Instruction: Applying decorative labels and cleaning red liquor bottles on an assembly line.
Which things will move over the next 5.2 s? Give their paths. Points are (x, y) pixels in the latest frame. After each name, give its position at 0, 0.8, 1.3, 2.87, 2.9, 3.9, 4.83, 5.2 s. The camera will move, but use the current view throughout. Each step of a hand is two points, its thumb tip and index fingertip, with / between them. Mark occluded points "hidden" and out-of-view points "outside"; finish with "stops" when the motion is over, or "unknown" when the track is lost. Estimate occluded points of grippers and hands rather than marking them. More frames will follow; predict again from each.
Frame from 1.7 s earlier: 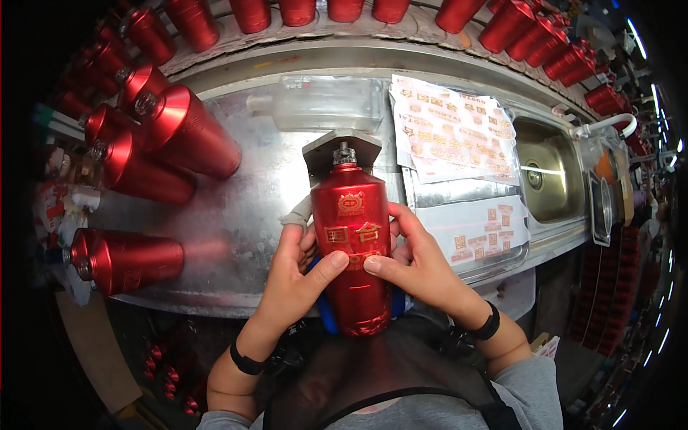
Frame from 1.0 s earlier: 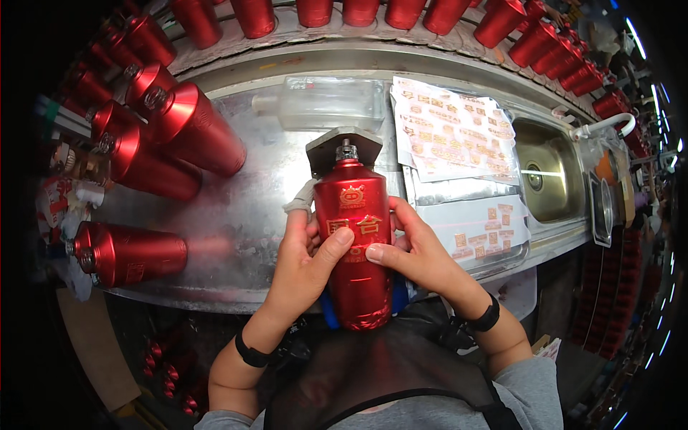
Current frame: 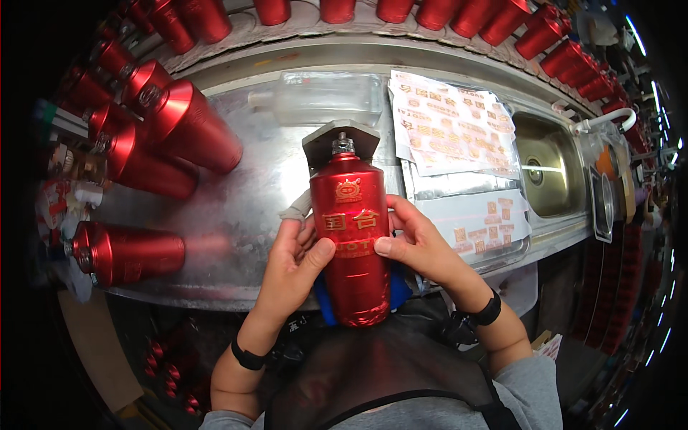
red liquor bottle with gold lettering: (351, 235) (351, 239) (363, 243) (357, 242) (355, 243) (358, 245) (340, 240) (328, 237)
small dark blue squeegee: hidden hidden hidden (431, 245) (431, 245) (387, 153) (355, 297) (320, 303)
left hand: (333, 240)/(316, 192) (323, 244)/(315, 224) (345, 241)/(334, 218) (358, 242)/(332, 207) (358, 242)/(331, 208) (355, 261)/(325, 201) (327, 256)/(305, 197) (302, 252)/(295, 203)
right hand: (372, 242)/(369, 201) (360, 248)/(365, 209) (376, 244)/(369, 214) (411, 193)/(390, 192) (422, 185)/(399, 188) (372, 161)/(378, 132) (373, 294)/(348, 290) (345, 308)/(313, 302)

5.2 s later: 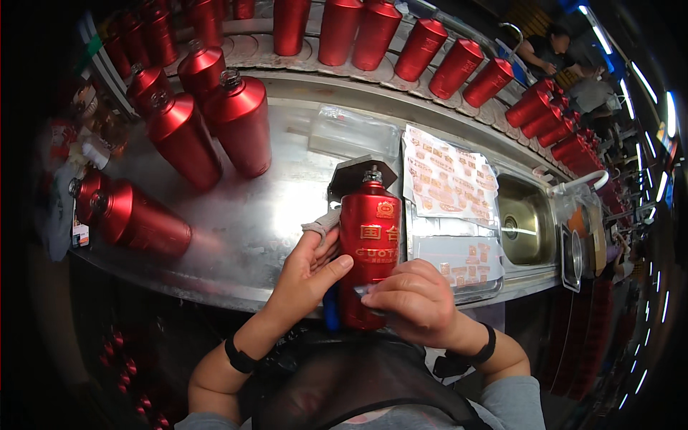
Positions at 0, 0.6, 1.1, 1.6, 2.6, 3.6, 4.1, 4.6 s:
red liquor bottle with gold lettering: (369, 250) (356, 244) (356, 236) (353, 232) (342, 222) (344, 216) (346, 215) (339, 216)
small dark blue squeegee: (371, 297) (371, 242) (391, 241) (390, 235) (382, 235) (378, 230) stops
left hand: (350, 259)/(340, 221) (329, 239)/(327, 207) (352, 230)/(338, 202) (345, 226)/(331, 193) (329, 246)/(331, 218) (349, 212)/(351, 188) (346, 197)/(345, 176) (325, 197)/(329, 178)
right hand: (385, 303)/(373, 293) (371, 258)/(367, 243) (381, 241)/(391, 229) (384, 222)/(396, 222) (379, 222)/(389, 219) (379, 217)/(385, 213) (374, 220)/(380, 213) (371, 218)/(376, 213)

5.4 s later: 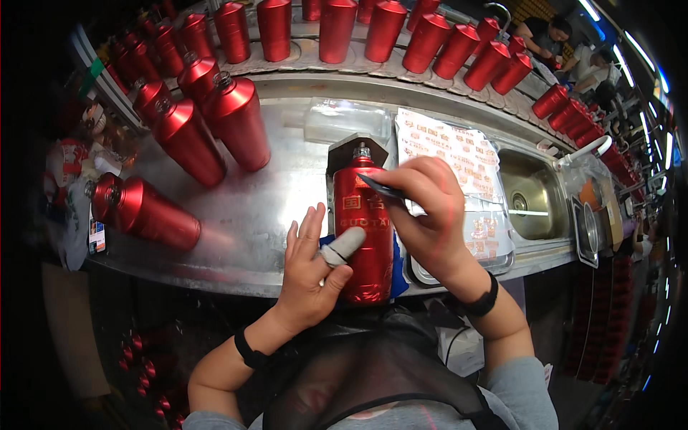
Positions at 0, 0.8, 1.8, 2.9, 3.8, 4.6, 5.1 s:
red liquor bottle with gold lettering: (363, 227) (362, 228) (385, 234) (386, 235) (382, 240) (378, 240) (384, 241)
small dark blue squeegee: (384, 189) (393, 243) (412, 255) (416, 262) (505, 254) hidden hidden
left hand: (350, 266)/(352, 231) (349, 231)/(352, 197) (369, 245)/(368, 209) (370, 267)/(360, 221) (375, 252)/(357, 213) (373, 257)/(351, 215) (378, 255)/(357, 214)
right hand: (389, 191)/(390, 179) (398, 258)/(389, 243) (409, 260)/(416, 244) (420, 280)/(426, 266) (501, 226)/(500, 230) (494, 226)/(499, 215) (502, 213)/(502, 211)

